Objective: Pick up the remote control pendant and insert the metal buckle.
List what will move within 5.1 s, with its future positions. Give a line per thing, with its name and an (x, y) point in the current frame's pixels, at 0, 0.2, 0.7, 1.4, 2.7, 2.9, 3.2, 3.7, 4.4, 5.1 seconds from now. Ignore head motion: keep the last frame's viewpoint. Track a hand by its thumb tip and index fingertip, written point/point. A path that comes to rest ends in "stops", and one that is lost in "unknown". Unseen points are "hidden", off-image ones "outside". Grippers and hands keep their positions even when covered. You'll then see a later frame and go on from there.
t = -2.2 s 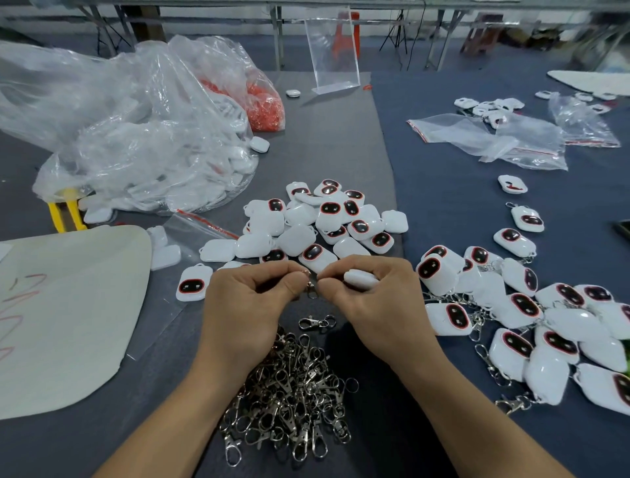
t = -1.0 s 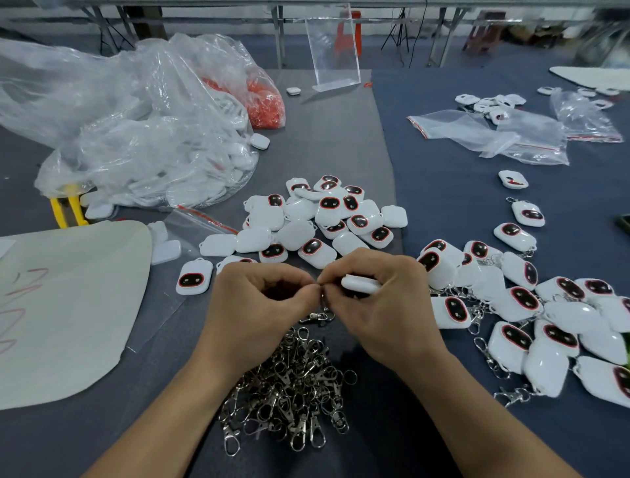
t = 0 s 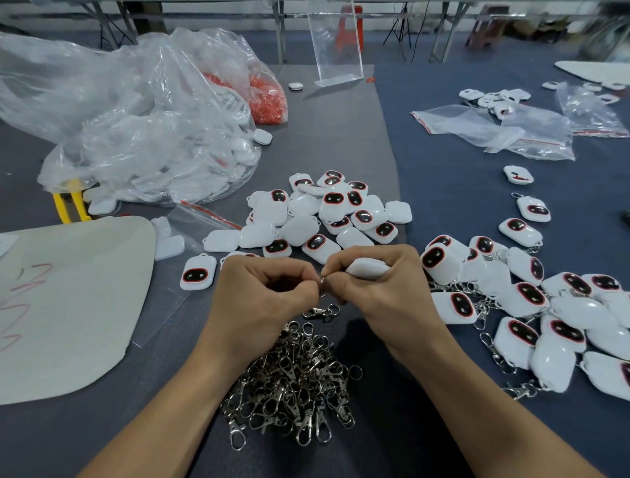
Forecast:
white remote control pendant: (368, 268) (363, 272) (364, 274) (363, 259) (341, 274) (342, 274) (342, 274) (364, 292) (359, 290) (363, 282)
metal swivel buckle: (322, 287) (317, 291) (322, 293) (312, 293) (309, 288) (309, 287) (309, 285) (316, 278) (320, 276) (324, 283)
left hand: (317, 289)/(323, 292) (310, 284)/(321, 284) (316, 295)/(321, 295) (319, 299)/(323, 297) (325, 310)/(334, 294) (318, 306)/(326, 302) (307, 302)/(317, 298) (309, 264)/(310, 274) (319, 284)/(324, 274) (318, 290)/(327, 280)
right hand: (325, 283)/(324, 282) (319, 287)/(319, 286) (324, 283)/(321, 283) (357, 256)/(346, 240) (345, 274)/(327, 262) (346, 273)/(328, 261) (348, 273)/(329, 262) (325, 275)/(331, 273) (321, 274)/(318, 271) (327, 277)/(319, 272)

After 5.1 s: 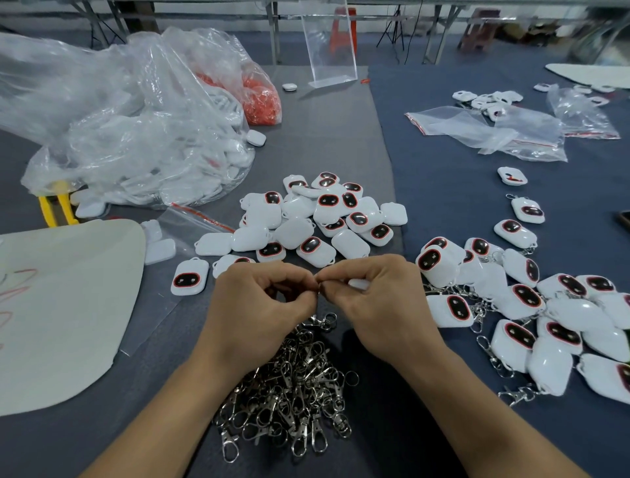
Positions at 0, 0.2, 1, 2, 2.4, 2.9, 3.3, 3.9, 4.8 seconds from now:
white remote control pendant: (358, 286) (358, 286) (330, 275) (326, 285) (318, 288) (339, 274) (342, 276) (340, 268) (320, 271)
metal swivel buckle: (319, 287) (318, 287) (308, 293) (305, 290) (303, 291) (313, 283) (318, 289) (308, 275) hidden
left hand: (313, 295)/(322, 284) (310, 298)/(319, 296) (305, 301)/(306, 299) (304, 301)/(317, 285) (312, 295)/(326, 290) (311, 289)/(315, 278) (324, 282)/(318, 270) (314, 278)/(313, 281) (299, 288)/(299, 297)
right hand: (322, 281)/(314, 276) (320, 282)/(311, 275) (336, 282)/(332, 260) (330, 283)/(321, 276) (315, 294)/(306, 284) (338, 278)/(331, 262) (341, 280)/(331, 266) (336, 276)/(333, 256) (318, 272)/(311, 261)

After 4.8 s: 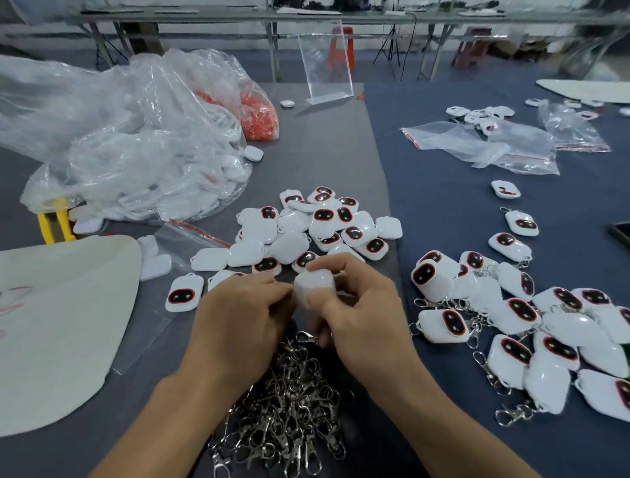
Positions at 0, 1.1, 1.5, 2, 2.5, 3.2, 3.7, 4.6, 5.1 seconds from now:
white remote control pendant: (314, 288) (330, 282) (336, 278) (386, 260) (400, 267) (420, 275) stops
metal swivel buckle: hidden (305, 293) (313, 294) (395, 344) (387, 345) (396, 263) stops
metal swivel buckle: (313, 338) (313, 338) (313, 338) (313, 338) (313, 338) (313, 338) (319, 334) (310, 288) (310, 303)
left hand: (294, 304)/(294, 313) (309, 293)/(311, 309) (314, 292)/(319, 293) (291, 292)/(295, 276) (273, 291)/(272, 262) (273, 285)/(279, 234) (328, 327)/(331, 322) (312, 297)/(318, 289) (305, 301)/(310, 291)
right hand: (312, 288)/(305, 278) (333, 277)/(321, 262) (340, 275)/(339, 259) (384, 258)/(377, 249) (393, 288)/(388, 286) (334, 288)/(316, 268) (346, 295)/(339, 285) (317, 306)/(319, 298) (316, 308)/(310, 307)

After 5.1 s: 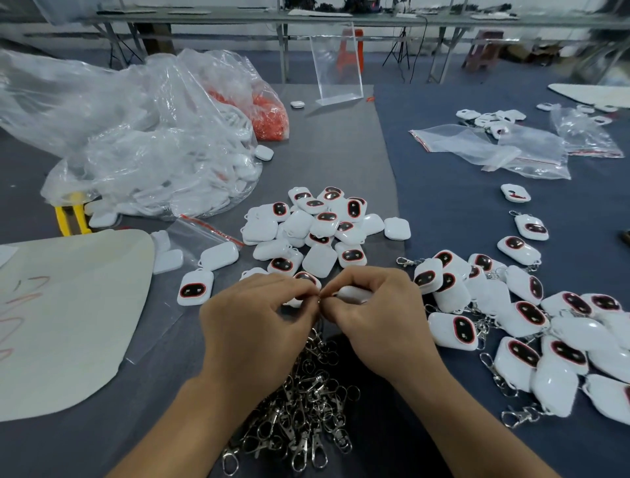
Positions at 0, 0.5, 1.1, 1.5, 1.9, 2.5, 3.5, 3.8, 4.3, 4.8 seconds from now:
white remote control pendant: (354, 295) (354, 295) (364, 288) (364, 291) (361, 297) (366, 280) (344, 300) (345, 301) (344, 291) (349, 291)
metal swivel buckle: (319, 300) (323, 297) (325, 291) (328, 298) (329, 310) (296, 302) (324, 320) (324, 321) (321, 304) (330, 307)
left hand: (315, 297)/(319, 287) (320, 296)/(332, 276) (322, 292)/(322, 285) (324, 303)/(329, 298) (324, 319)/(331, 314) (303, 309)/(301, 313) (323, 320)/(331, 317) (322, 319)/(328, 316) (316, 304)/(321, 299) (335, 296)/(328, 294)
right hand: (324, 305)/(319, 303) (325, 303)/(321, 303) (325, 299)/(325, 293) (326, 302)/(322, 296) (331, 311)/(318, 304) (356, 293)/(353, 265) (340, 302)/(338, 287) (344, 302)/(340, 291) (340, 295)/(345, 280) (347, 294)/(344, 280)

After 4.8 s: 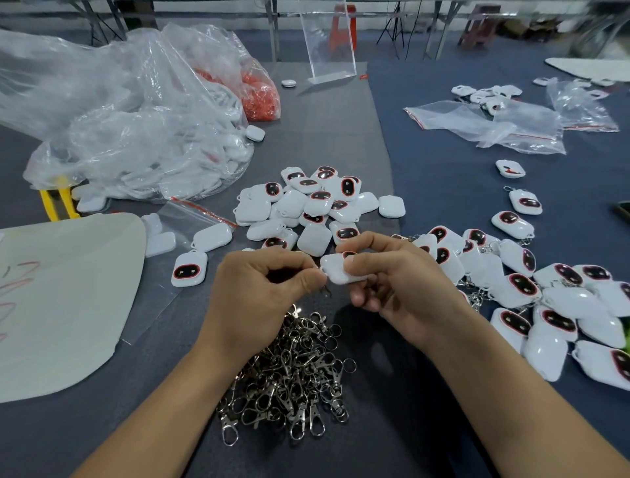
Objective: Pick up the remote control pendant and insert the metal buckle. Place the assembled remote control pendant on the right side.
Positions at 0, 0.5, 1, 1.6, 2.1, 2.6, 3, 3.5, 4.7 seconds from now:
white remote control pendant: (344, 267) (339, 260) (338, 262) (334, 252) (339, 252) (328, 258) (335, 259) (395, 255) (513, 320)
metal swivel buckle: (324, 283) (320, 275) (311, 272) (314, 259) (318, 260) (311, 279) (317, 276) (402, 311) hidden
left hand: (329, 271)/(322, 270) (329, 273)/(326, 258) (312, 277)/(306, 286) (317, 259)/(327, 256) (322, 264)/(331, 255) (317, 290)/(312, 294) (320, 280)/(308, 296) (333, 283)/(324, 282) (313, 308)/(316, 305)
right hand: (341, 270)/(338, 256) (335, 263)/(336, 246) (330, 268)/(332, 252) (334, 258)/(335, 237) (340, 254)/(334, 237) (322, 270)/(312, 245) (333, 259)/(330, 241) (398, 240)/(379, 236) (353, 280)/(325, 233)

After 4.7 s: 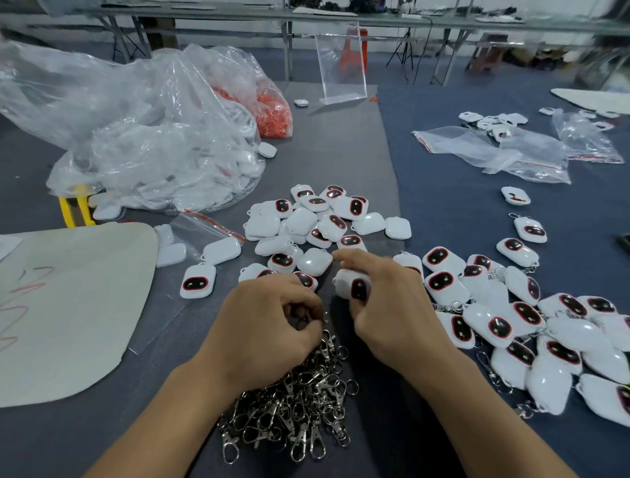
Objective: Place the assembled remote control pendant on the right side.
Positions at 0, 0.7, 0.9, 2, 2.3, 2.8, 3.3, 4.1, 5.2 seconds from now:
white remote control pendant: (352, 286) (424, 248) (364, 268) (357, 281) (364, 279) (359, 289) (360, 294) (363, 286) (370, 280)
metal swivel buckle: (313, 317) (327, 318) (318, 296) (321, 289) (325, 289) (324, 301) (322, 307) (322, 304) (322, 296)
left hand: (318, 326)/(321, 323) (330, 328)/(324, 329) (322, 302)/(327, 297) (317, 290)/(322, 288) (320, 295)/(327, 290) (320, 311)/(326, 303) (318, 321)/(324, 319) (320, 320)/(328, 311) (312, 313)/(320, 311)
right hand: (358, 300)/(332, 252) (424, 248)/(426, 251) (345, 277)/(344, 264) (321, 294)/(326, 293) (328, 294)/(331, 293) (328, 294)/(326, 296) (326, 297)/(323, 300) (325, 304)/(330, 305) (327, 302)/(333, 300)

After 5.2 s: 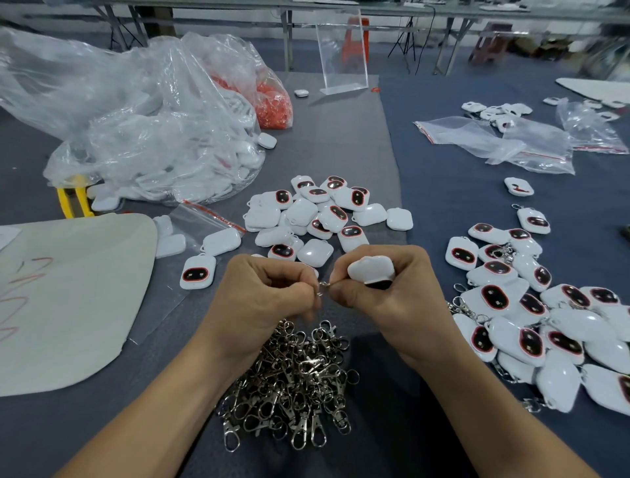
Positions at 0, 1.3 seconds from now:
white remote control pendant: (371, 270) (343, 294)
metal swivel buckle: (323, 286) (321, 310)
right hand: (327, 292)/(333, 290) (341, 291)/(339, 283)

